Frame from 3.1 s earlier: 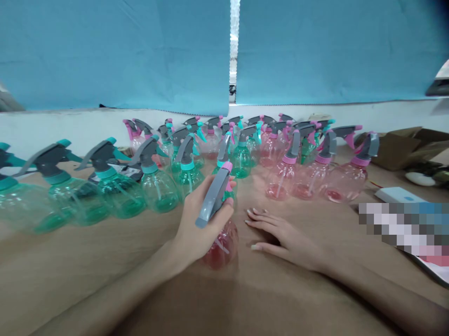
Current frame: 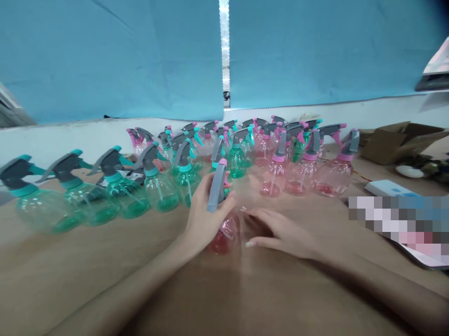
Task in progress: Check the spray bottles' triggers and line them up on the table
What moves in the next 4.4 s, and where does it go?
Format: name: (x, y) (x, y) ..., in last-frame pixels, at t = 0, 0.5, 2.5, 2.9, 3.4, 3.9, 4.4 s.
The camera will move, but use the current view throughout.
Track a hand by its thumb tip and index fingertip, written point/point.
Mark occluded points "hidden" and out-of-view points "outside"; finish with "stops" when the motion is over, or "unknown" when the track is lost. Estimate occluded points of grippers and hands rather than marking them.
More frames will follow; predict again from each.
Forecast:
pink spray bottle with grey head: (221, 214) (250, 196) (247, 172) stops
left hand: (232, 194)/(228, 178) (267, 178)/(258, 165) (259, 219)/(262, 217) (273, 218)/(275, 217) (283, 215)/(285, 214) (287, 208)/(283, 201) (272, 220)/(272, 222)
right hand: (250, 246)/(242, 213) (246, 219)/(250, 184) (239, 250)/(236, 234) (253, 268)/(246, 240) (267, 255)/(261, 229) (282, 205)/(275, 195) (271, 166)/(288, 145)

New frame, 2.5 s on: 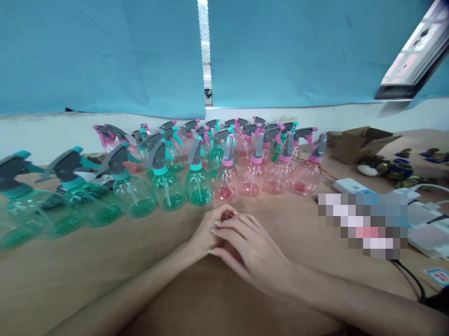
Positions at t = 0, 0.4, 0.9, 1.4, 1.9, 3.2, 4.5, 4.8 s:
pink spray bottle with grey head: (252, 173) (252, 173) (252, 173) (252, 173) (253, 169) (212, 223) (198, 232) (198, 232)
left hand: (236, 222)/(240, 220) (250, 220)/(252, 219) (260, 217)/(262, 215) (263, 210)/(261, 202) (249, 222)/(250, 224) (221, 202)/(217, 182) (203, 210)/(206, 195) (203, 211)/(205, 198)
right hand: (213, 258)/(211, 241) (225, 276)/(220, 247) (239, 261)/(235, 234) (256, 210)/(250, 200) (249, 170)/(266, 149) (185, 259)/(208, 211) (235, 235)/(229, 222) (234, 241)/(227, 219)

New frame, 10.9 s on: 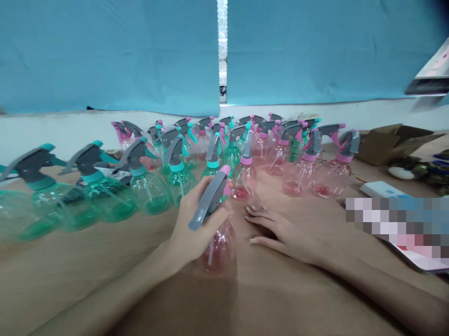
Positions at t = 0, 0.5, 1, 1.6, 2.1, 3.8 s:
left hand: (225, 205)/(222, 201) (224, 206)/(223, 201) (221, 207)/(216, 210) (225, 204)/(224, 201) (226, 203)/(229, 190) unknown

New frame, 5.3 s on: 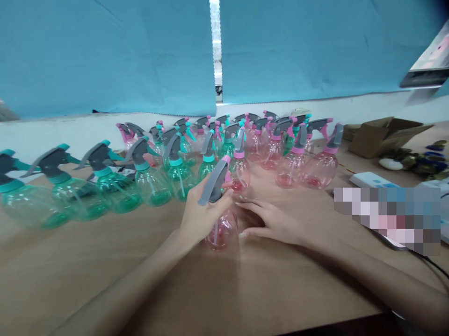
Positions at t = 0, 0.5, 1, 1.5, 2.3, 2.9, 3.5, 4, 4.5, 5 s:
pink spray bottle with grey head: (219, 212) (221, 212) (222, 215) (271, 192) (267, 170) (265, 163) stops
pink spray bottle with grey head: (292, 162) (292, 162) (292, 162) (292, 162) (292, 162) (292, 162) (292, 162) (291, 160) (299, 177) (258, 206)
left hand: (230, 190)/(230, 172) (229, 199)/(230, 183) (236, 210)/(233, 195) (223, 227)/(226, 209) (247, 215)/(253, 207) (250, 206)/(257, 201) (258, 203)/(269, 199) (265, 202)/(276, 199) (267, 196)/(271, 189) (271, 198)/(263, 171)
right hand: (244, 236)/(236, 204) (216, 252)/(217, 207) (208, 248)/(214, 205) (262, 213)/(272, 183) (264, 178)/(270, 159) (261, 170)/(267, 156) (302, 172)/(304, 163) (285, 160)/(298, 149) (292, 179)/(307, 173) (247, 223)/(256, 200)

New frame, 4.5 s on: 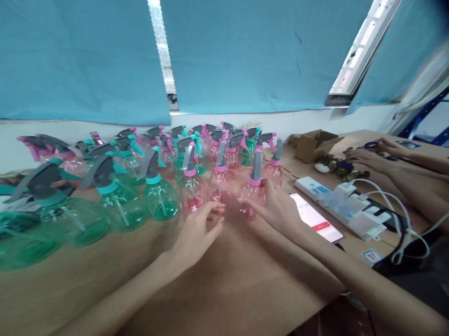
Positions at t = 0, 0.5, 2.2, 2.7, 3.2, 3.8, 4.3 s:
pink spray bottle with grey head: (253, 193) (210, 233) hidden (147, 243) (147, 242) (145, 242) hidden
left hand: (220, 220)/(225, 211) (218, 227)/(212, 197) unknown
right hand: (244, 199)/(258, 189) (197, 257)/(207, 227) (187, 272)/(182, 242) (190, 267)/(184, 239) stops

